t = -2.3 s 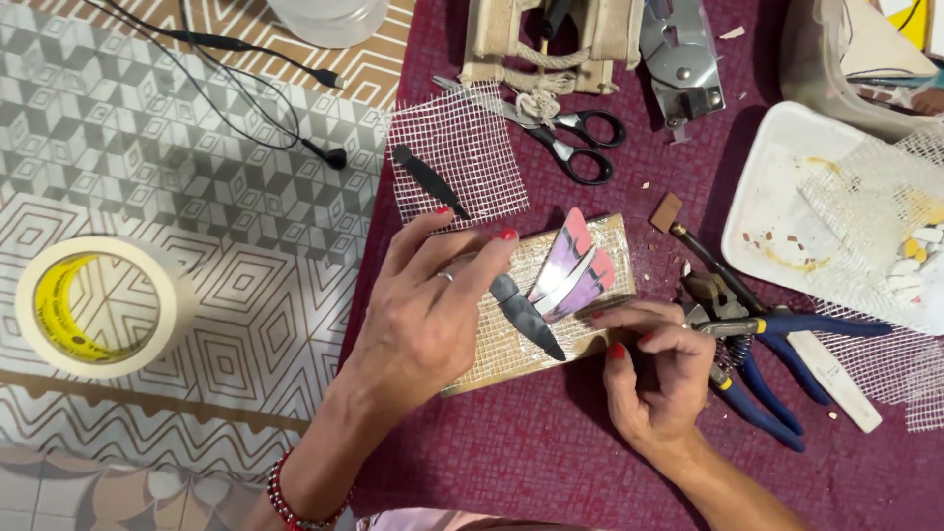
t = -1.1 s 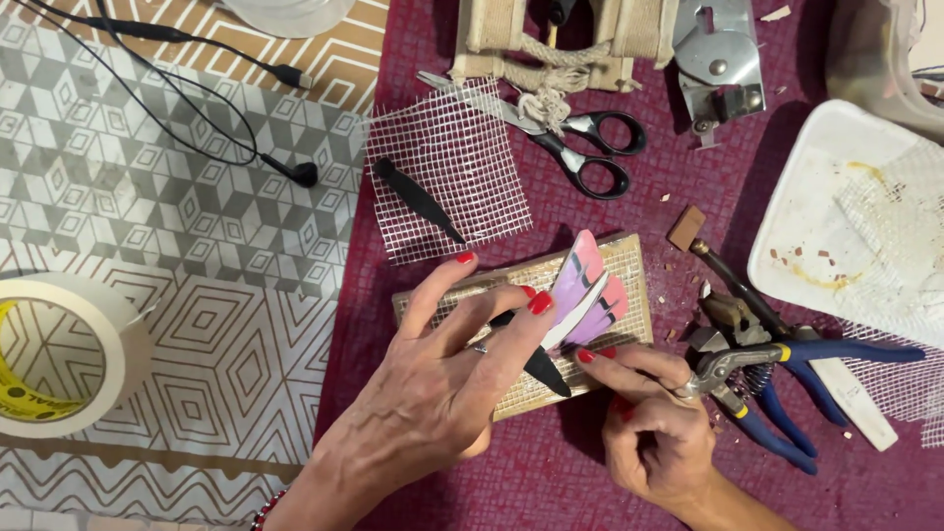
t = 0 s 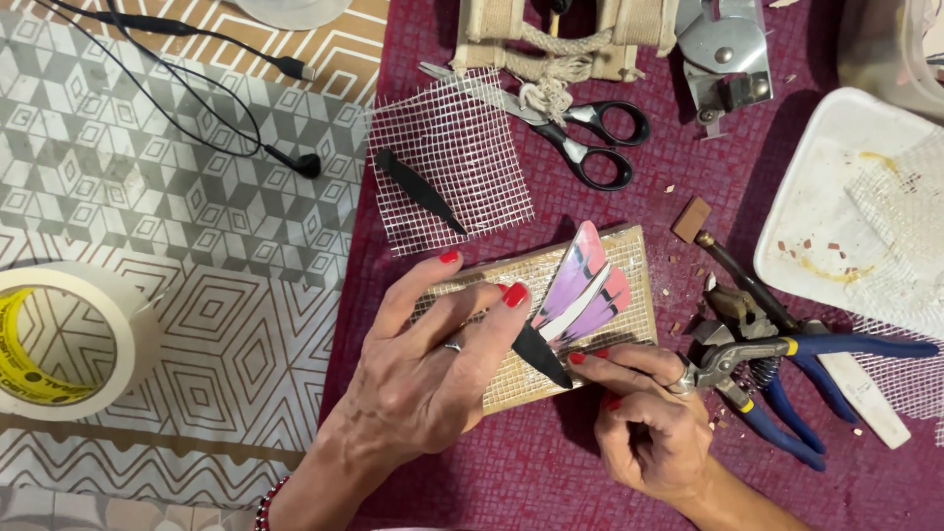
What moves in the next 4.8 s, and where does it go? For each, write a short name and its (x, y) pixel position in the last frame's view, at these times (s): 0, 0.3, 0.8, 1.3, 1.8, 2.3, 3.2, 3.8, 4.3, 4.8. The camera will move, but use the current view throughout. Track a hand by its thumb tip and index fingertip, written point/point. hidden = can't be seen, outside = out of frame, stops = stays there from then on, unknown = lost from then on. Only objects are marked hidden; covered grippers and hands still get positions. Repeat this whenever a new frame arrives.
left hand: (489, 323)/(515, 305) (468, 335)/(533, 310) (489, 335)/(554, 314) (476, 333)/(554, 292) (508, 332)/(544, 293) (491, 340)/(542, 287) (495, 328)/(544, 285) (510, 329)/(545, 285) (498, 333)/(543, 287) (491, 349)/(542, 288)
right hand: (613, 404)/(622, 415) (610, 405)/(622, 412) (607, 398)/(617, 405) (612, 398)/(628, 406) (621, 380)/(656, 371) (616, 375)/(652, 364) (615, 372)/(656, 357) stops

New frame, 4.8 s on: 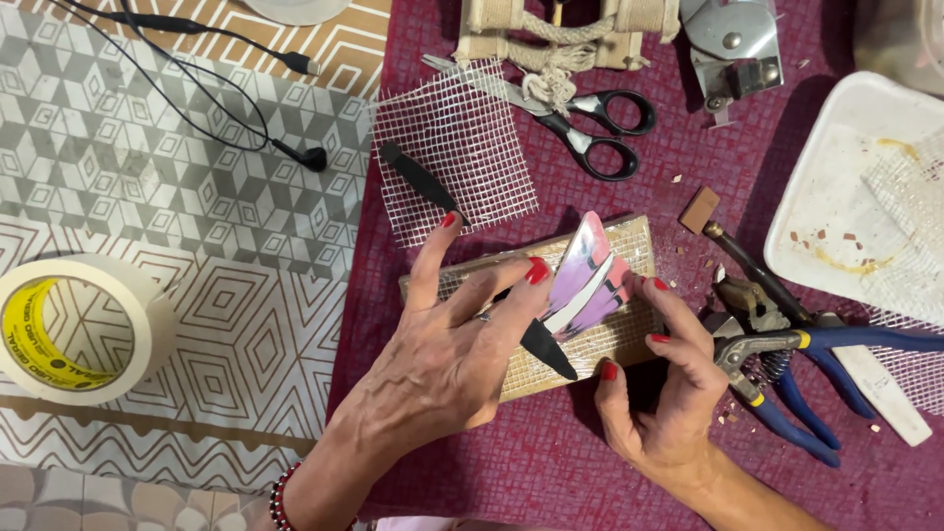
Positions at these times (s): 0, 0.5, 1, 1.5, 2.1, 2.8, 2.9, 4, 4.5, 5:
left hand: (495, 341)/(544, 279) (484, 332)/(545, 278) (509, 298)/(532, 281) (417, 262)/(458, 225) (442, 280)/(473, 213) (475, 323)/(512, 237) (474, 326)/(515, 238) (491, 330)/(524, 241) (489, 340)/(524, 254) (485, 339)/(522, 255)
right hand: (614, 363)/(659, 347) (614, 361)/(654, 344) (613, 363)/(664, 336) (639, 363)/(710, 319) (644, 372)/(731, 323) (637, 370)/(743, 320) (636, 367)/(741, 317) (628, 363)/(725, 315) stops

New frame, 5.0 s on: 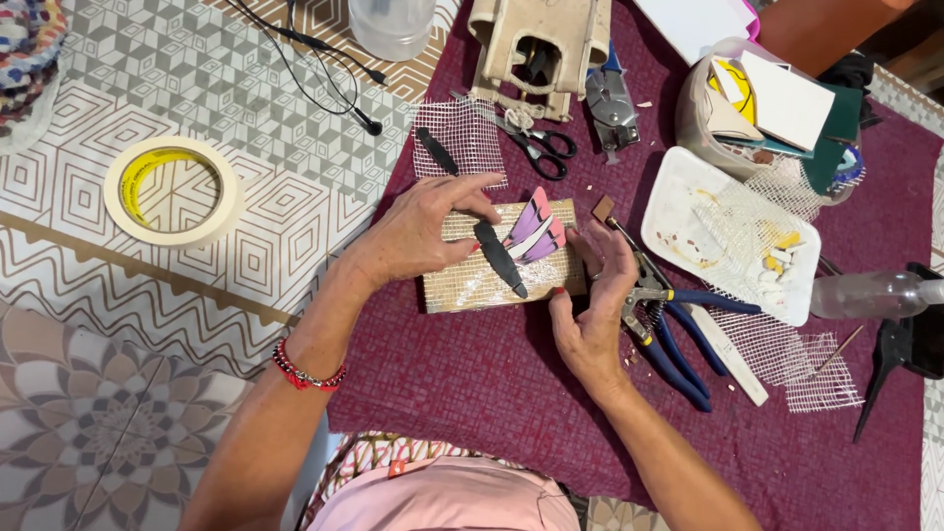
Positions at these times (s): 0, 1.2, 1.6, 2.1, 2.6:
left hand: (472, 247)/(506, 177) (479, 248)/(508, 180) (480, 248)/(508, 184) (476, 236)/(508, 163) (492, 256)/(517, 182)
right hand: (559, 289)/(618, 231) (556, 290)/(616, 230) (559, 290)/(617, 230) (572, 290)/(629, 241) (528, 305)/(564, 271)

